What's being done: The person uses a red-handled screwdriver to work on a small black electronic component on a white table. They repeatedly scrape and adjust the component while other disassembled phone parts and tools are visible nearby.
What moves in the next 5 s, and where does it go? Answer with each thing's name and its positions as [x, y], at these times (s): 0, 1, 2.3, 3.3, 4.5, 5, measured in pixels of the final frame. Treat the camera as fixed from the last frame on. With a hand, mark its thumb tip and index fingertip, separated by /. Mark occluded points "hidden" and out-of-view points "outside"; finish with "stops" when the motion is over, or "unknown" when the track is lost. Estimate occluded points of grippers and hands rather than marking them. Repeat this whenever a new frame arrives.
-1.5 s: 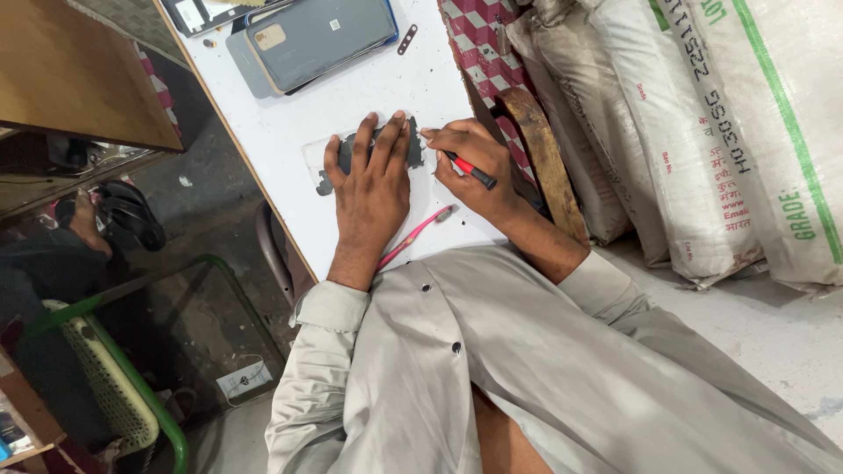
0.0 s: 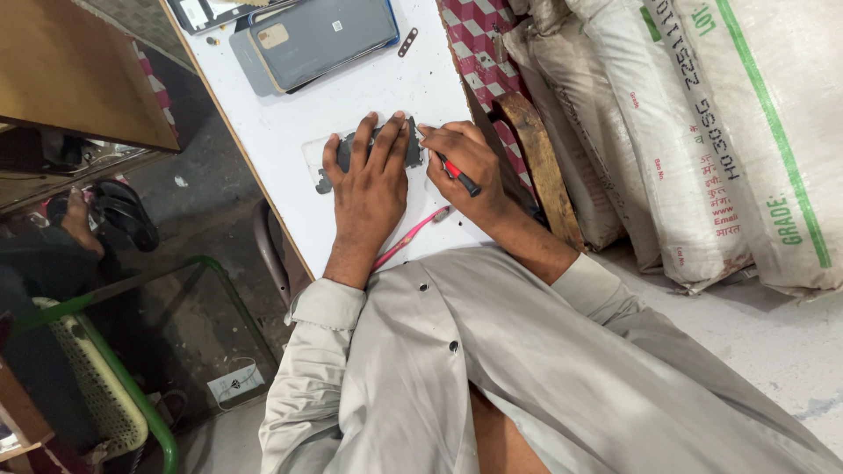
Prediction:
red and black screwdriver: [449, 169] [455, 154] [456, 158] [460, 155] [450, 158] [593, 246]
clear phone back panel with black coating: [365, 155] [363, 152] [363, 153] [363, 152] [364, 153] [520, 220]
left hand: [397, 163]/[404, 127] [396, 162]/[402, 125] [395, 162]/[402, 125] [394, 162]/[402, 124] [398, 166]/[405, 128] [541, 238]/[558, 211]
right hand: [431, 150]/[425, 137] [434, 143]/[425, 122] [436, 147]/[429, 132] [439, 146]/[433, 131] [432, 147]/[427, 131] [576, 231]/[576, 214]

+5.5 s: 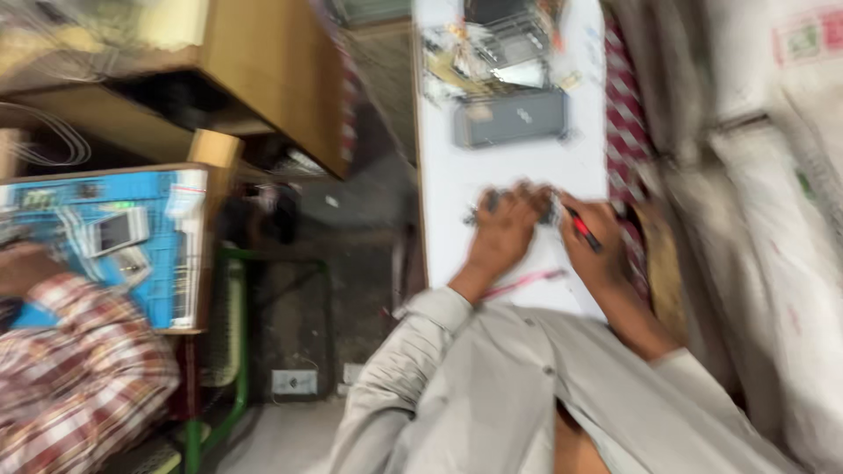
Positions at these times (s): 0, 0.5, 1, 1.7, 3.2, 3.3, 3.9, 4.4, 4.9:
red and black screwdriver: [578, 225] [465, 160] [470, 154] [480, 156] [491, 156] stops
clear phone back panel with black coating: [514, 208] [392, 158] [388, 158] [391, 159] [385, 166] [384, 164] [386, 168] [386, 175] [386, 175]
left hand: [531, 224]/[548, 195] [423, 168]/[430, 132] [419, 169]/[427, 133] [420, 172]/[426, 135] [421, 148]/[428, 132] [421, 152]/[427, 138] [433, 175]/[438, 164] [438, 160]/[432, 158] [427, 154]/[424, 153]
right hand: [563, 213]/[563, 197] [448, 150]/[440, 123] [454, 151]/[450, 132] [460, 152]/[458, 142] [474, 145]/[462, 140] stops

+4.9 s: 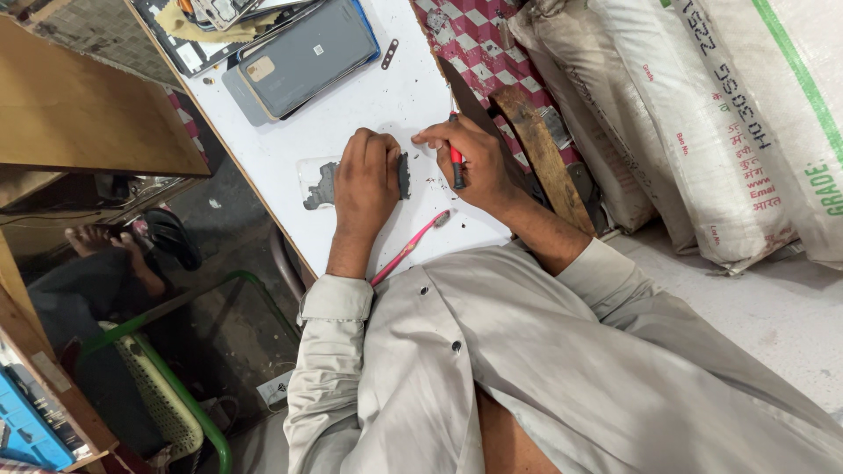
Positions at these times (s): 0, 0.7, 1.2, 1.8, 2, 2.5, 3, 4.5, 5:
red and black screwdriver: [456, 146] [454, 147] [456, 148] [516, 56] [458, 184] [503, 129] [450, 161] [438, 174] [433, 171]
left hand: [395, 150]/[390, 150] [386, 133]/[373, 148] [386, 167]/[368, 124] [381, 180]/[367, 152] [366, 174]/[347, 149] [364, 175]/[343, 152] [380, 181]/[371, 158] [395, 177]/[376, 148] [393, 179]/[378, 151]
right hand: [440, 141]/[423, 136] [438, 140]/[424, 134] [440, 141]/[422, 134] [502, 50]/[494, 16] [448, 166]/[434, 149] [488, 114]/[482, 91] [427, 160]/[422, 145] [421, 163]/[413, 154] [413, 162]/[410, 152]

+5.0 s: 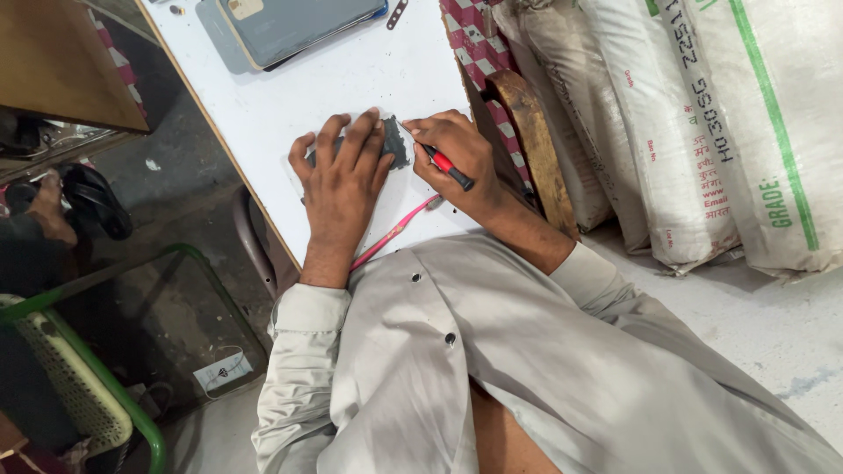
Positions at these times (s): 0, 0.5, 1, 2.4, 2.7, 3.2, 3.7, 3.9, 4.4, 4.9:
red and black screwdriver: [439, 158] [432, 162] [434, 154] [439, 158] [442, 157] [442, 151] [440, 153] [439, 151] [448, 133] [453, 131]
right hand: [418, 146]/[417, 135] [412, 146]/[410, 137] [413, 142]/[410, 131] [416, 144]/[412, 135] [420, 146]/[415, 138] [418, 141]/[414, 128] [416, 142]/[412, 133] [415, 140]/[412, 131] [420, 130]/[418, 124] [427, 131]/[423, 126]

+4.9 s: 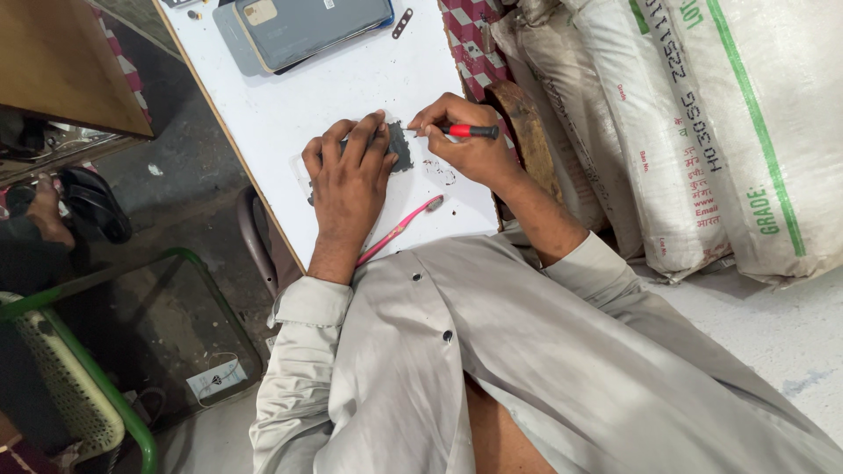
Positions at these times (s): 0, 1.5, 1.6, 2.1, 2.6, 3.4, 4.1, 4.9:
red and black screwdriver: [454, 130] [505, 139] [482, 145] [454, 153] [456, 153] [457, 148] [447, 154] [452, 150]
left hand: [396, 162]/[383, 129] [240, 211]/[218, 206] [243, 205]/[227, 205] [390, 177]/[379, 140] [402, 173]/[386, 134] stops
right hand: [429, 130]/[426, 125] [485, 128]/[476, 125] [460, 142]/[460, 129] [435, 148]/[434, 138] [436, 148]/[434, 139] [434, 145]/[432, 134] [428, 152]/[422, 140] [432, 146]/[429, 134]

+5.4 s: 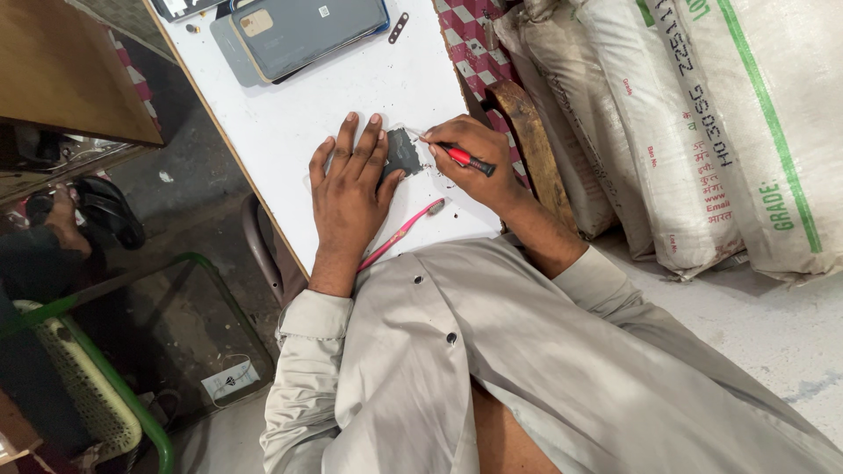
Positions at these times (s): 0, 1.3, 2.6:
red and black screwdriver: [454, 153] [465, 163] [458, 172]
left hand: [402, 176]/[385, 138] [402, 170]/[381, 133] [390, 173]/[345, 132]
right hand: [432, 148]/[429, 136] [444, 156]/[439, 153] [430, 170]/[423, 154]

